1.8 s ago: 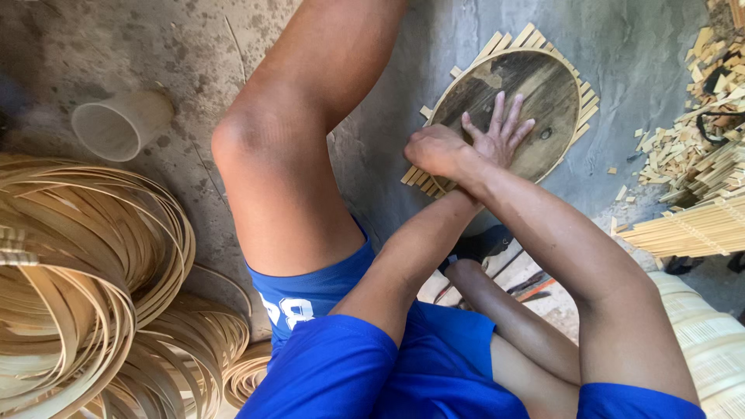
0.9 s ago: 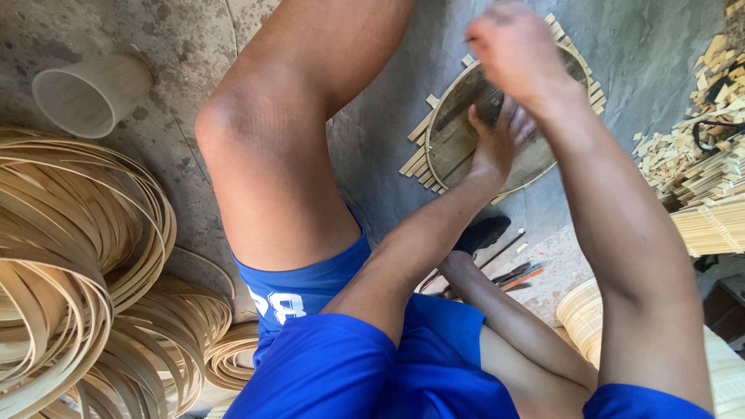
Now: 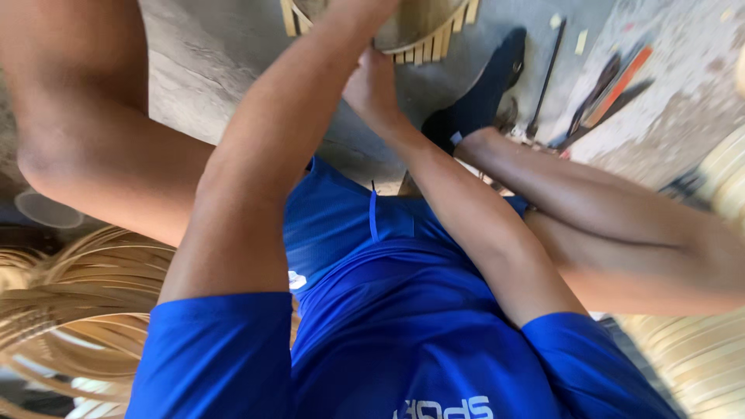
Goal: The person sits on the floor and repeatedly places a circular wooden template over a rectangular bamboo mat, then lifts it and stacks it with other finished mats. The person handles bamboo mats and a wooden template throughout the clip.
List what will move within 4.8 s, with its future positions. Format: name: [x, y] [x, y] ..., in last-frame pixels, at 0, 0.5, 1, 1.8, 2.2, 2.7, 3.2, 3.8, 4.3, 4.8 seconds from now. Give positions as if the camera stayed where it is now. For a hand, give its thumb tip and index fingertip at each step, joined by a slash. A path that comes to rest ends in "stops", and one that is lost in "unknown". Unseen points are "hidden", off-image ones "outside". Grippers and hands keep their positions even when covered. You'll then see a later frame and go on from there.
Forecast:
round wooden template: [390, 14] [390, 14] [390, 14] [390, 14] outside outside outside outside stops
woven bamboo slat mat: [396, 29] [396, 29] [396, 29] [396, 29] [396, 29] [396, 29] [396, 29] outside outside outside
right hand: [332, 62]/[348, 47] [329, 81]/[337, 70] [427, 89]/[430, 86] outside outside outside [530, 11]/[522, 18] [495, 2]/[486, 7] [510, 63]/[493, 57] [494, 74]/[478, 73]

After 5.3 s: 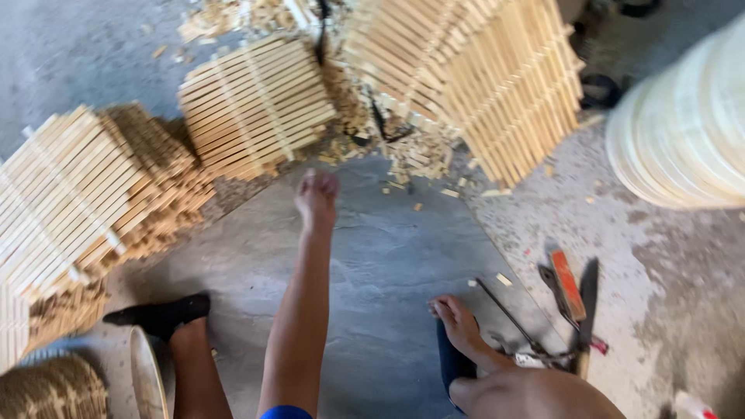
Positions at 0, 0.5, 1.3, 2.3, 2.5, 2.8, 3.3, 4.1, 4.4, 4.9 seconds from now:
round wooden template: [145, 378] [145, 378] [145, 378] [154, 385] [150, 398] [181, 362] [340, 313] [353, 290] stops
woven bamboo slat mat: [512, 87] [504, 87] [326, 254] [351, 280] stops
left hand: [317, 168]/[321, 172] [464, 150]/[460, 144] [278, 302]/[285, 299] outside/[193, 412] outside outside [309, 374]/[308, 361] [322, 346]/[314, 344] [313, 343]/[312, 342] [312, 342]/[312, 339]
right hand: [438, 303]/[432, 303] [437, 306]/[434, 304] [436, 281]/[434, 282] [405, 289]/[403, 288] [401, 283]/[399, 282] [408, 274]/[404, 273] [415, 277]/[409, 279] [412, 265]/[414, 265] [420, 261]/[418, 263] [418, 258]/[416, 260]

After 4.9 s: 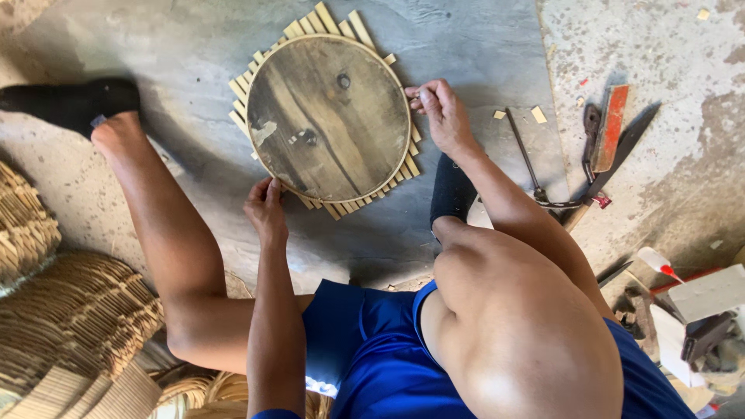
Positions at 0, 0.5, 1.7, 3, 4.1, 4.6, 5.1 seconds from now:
round wooden template: [328, 119] [312, 109] [304, 115] [329, 123] [331, 117] [314, 114] [314, 114]
woven bamboo slat mat: [326, 113] [331, 96] [325, 98] [326, 121] [324, 115] [309, 114] [309, 114]
left hand: [274, 180]/[274, 177] [258, 176]/[260, 172] [258, 174]/[262, 172] [273, 184]/[273, 182] [269, 179]/[272, 178] [316, 151]/[270, 116] [329, 151]/[274, 98]
right hand: [423, 90]/[418, 94] [413, 79]/[409, 78] [413, 77]/[410, 78] [423, 93]/[419, 95] [419, 87]/[414, 91] [408, 79]/[405, 82] [393, 78]/[391, 79]

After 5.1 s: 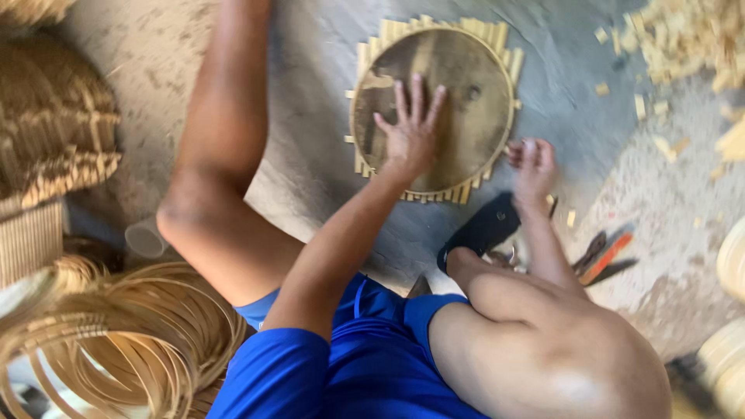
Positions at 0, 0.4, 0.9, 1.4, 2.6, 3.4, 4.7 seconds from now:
small marking pencil: hidden [472, 74] hidden hidden hidden hidden [352, 134]
left hand: [438, 156]/[441, 86] [428, 130]/[439, 91] [438, 132]/[447, 95] [435, 132]/[448, 91] [441, 181]/[447, 107] [442, 183]/[447, 108] [451, 138]/[441, 94]
right hand: [531, 140]/[525, 139] [469, 80]/[471, 71] [351, 81]/[351, 80] [367, 65]/[367, 61] [516, 101]/[521, 101] [514, 165]/[517, 164] [355, 162]/[364, 163]

